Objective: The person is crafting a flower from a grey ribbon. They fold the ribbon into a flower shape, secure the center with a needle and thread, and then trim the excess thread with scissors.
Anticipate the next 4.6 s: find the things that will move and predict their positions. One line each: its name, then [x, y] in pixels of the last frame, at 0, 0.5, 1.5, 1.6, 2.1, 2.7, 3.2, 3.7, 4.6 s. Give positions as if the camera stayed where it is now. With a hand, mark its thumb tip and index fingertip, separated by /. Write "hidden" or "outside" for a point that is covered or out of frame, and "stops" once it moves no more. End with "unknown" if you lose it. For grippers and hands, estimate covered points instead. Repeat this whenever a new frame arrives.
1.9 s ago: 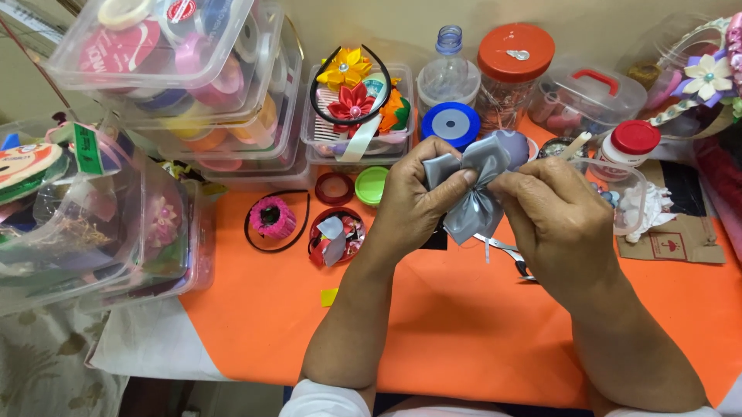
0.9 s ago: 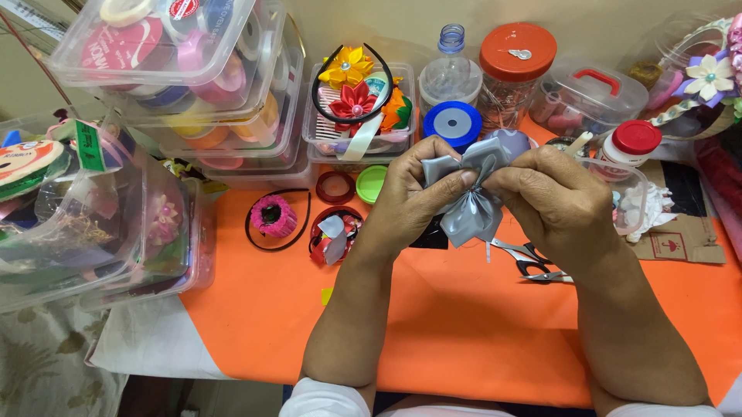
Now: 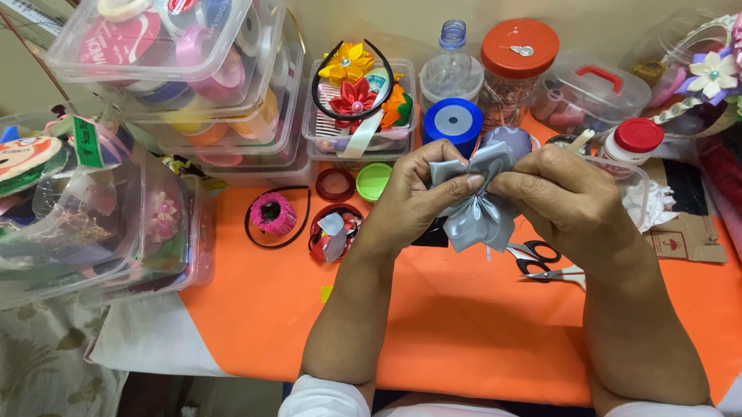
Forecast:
grey ribbon flower: [478, 195] [483, 205] [480, 199] [482, 199] [478, 192] [479, 190] [481, 184] [472, 168] [468, 163]
left hand: [481, 179]/[463, 180] [488, 190]/[465, 191] [484, 184]/[457, 188] [484, 183]/[459, 187] [480, 178]/[455, 183] [479, 176]/[456, 181] [490, 174]/[466, 185] [479, 158]/[466, 161] [469, 153]/[451, 161]
right hand: [510, 181]/[493, 178] [513, 193]/[500, 190] [509, 187]/[499, 188] [508, 185]/[497, 186] [505, 180]/[494, 182] [522, 184]/[500, 184] [486, 191]/[494, 189] [476, 165]/[472, 177] [486, 173]/[482, 183]

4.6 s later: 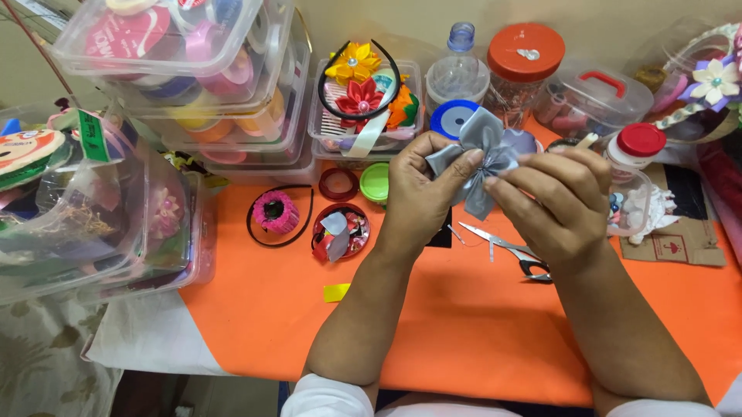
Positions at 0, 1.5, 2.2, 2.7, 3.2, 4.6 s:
grey ribbon flower: [479, 163] [493, 166] [467, 148] [476, 153] [489, 158] [496, 165]
sewing needle with thread: hidden hidden [538, 220] hidden hidden [492, 254]
left hand: [479, 154]/[460, 162] [489, 155]/[474, 161] [454, 140]/[441, 147] [462, 143]/[449, 151] [474, 150]/[458, 141] [486, 154]/[474, 154]
right hand: [498, 174]/[493, 183] [514, 222]/[509, 236] [586, 238]/[579, 244] [524, 258]/[511, 256] [530, 156]/[517, 141] [490, 325]/[466, 337]

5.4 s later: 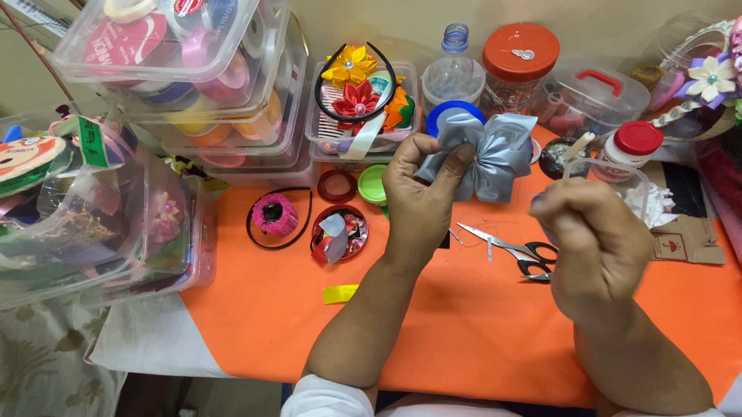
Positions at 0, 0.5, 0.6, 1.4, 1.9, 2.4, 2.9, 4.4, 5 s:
grey ribbon flower: [479, 158] [496, 155] [498, 156] [468, 149] [456, 145] [472, 153] [493, 160] [508, 164] [508, 165]
sewing needle with thread: hidden hidden hidden hidden [473, 241] [486, 209] [497, 184] hidden hidden
left hand: [467, 149]/[452, 158] [492, 167]/[477, 173] [490, 166]/[475, 172] [453, 147]/[437, 157] [440, 141]/[427, 151] [456, 147]/[442, 156] [480, 159]/[468, 167] [487, 173]/[490, 171] [485, 174]/[493, 175]
right hand: [566, 211]/[541, 213] [507, 179]/[513, 183] [507, 184]/[510, 191] [564, 212]/[533, 217] [501, 347]/[468, 344] [507, 202]/[480, 208] [511, 183]/[502, 182] [503, 179]/[505, 186] [499, 177]/[505, 179]

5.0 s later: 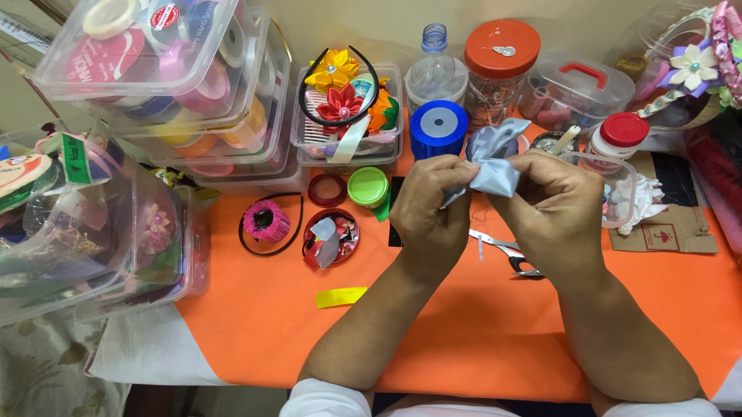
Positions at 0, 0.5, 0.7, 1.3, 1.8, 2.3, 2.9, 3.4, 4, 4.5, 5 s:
grey ribbon flower: [488, 163] [490, 163] [474, 160] [492, 197] [496, 202] [507, 206] [499, 195] [517, 207] [503, 202] [494, 179] [468, 157]
sewing needle with thread: hidden hidden hidden hidden hidden hidden [567, 123] [566, 109] [602, 81] hidden hidden
left hand: [465, 173]/[472, 174] [470, 172]/[468, 174] [451, 162]/[442, 164] [472, 181]/[468, 166] [477, 185]/[478, 167] [487, 189]/[487, 174] [480, 180]/[473, 168] [500, 190]/[495, 179] [483, 185]/[486, 165] [481, 184]/[457, 137] [459, 168]/[467, 141]
right hand: [481, 175]/[487, 176] [493, 174]/[500, 195] [501, 175]/[512, 151] [497, 185]/[491, 178] [523, 147]/[518, 151] [565, 130]/[556, 132] [538, 141]/[554, 133] [568, 112]/[575, 120] [600, 83]/[616, 90] [506, 177]/[519, 172] [515, 192]/[477, 179]

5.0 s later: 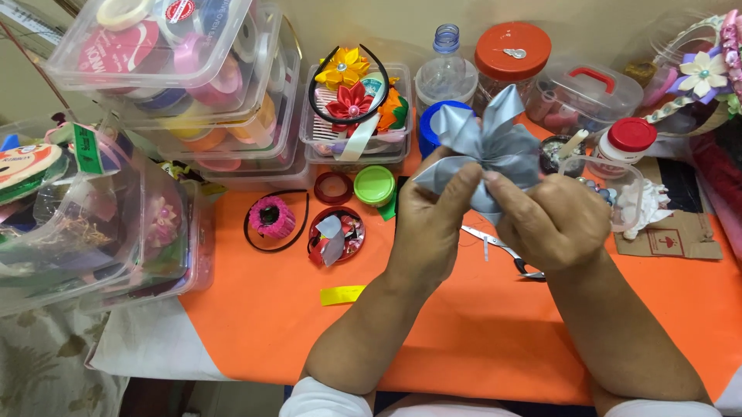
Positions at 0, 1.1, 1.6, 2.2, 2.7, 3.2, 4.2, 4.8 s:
grey ribbon flower: [482, 155] [515, 214] [487, 155] [490, 158] stops
left hand: [474, 165]/[481, 139] [511, 218]/[498, 191] [475, 159]/[460, 144] [476, 162]/[464, 145] [475, 161]/[458, 143] [479, 166]/[460, 150] [477, 174]/[456, 151] [477, 174]/[449, 146]

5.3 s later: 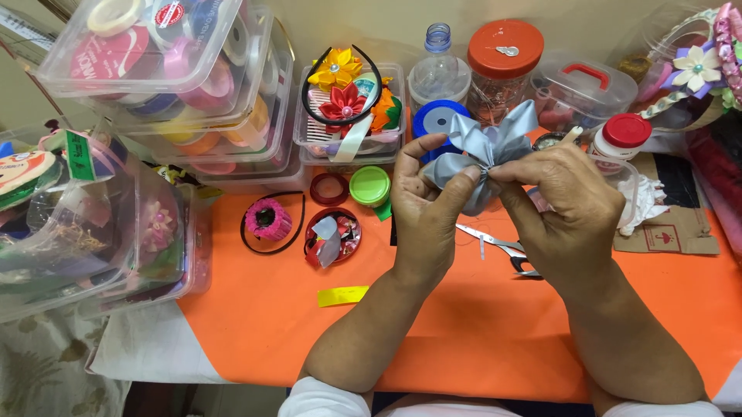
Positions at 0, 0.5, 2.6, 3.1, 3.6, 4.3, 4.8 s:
grey ribbon flower: [483, 160] [495, 157] [493, 183] [516, 249] [488, 200] [497, 183] [494, 176]
left hand: [471, 172]/[443, 140] [493, 184]/[449, 128] [482, 185]/[452, 119] [508, 260]/[521, 163] [495, 206]/[481, 130] [479, 183]/[454, 111] [479, 185]/[458, 124]
right hand: [494, 169]/[498, 174] [503, 172]/[507, 180] outside/[732, 201] outside/[733, 231] [732, 183]/[698, 201] [527, 174]/[514, 170] [564, 151]/[549, 143]

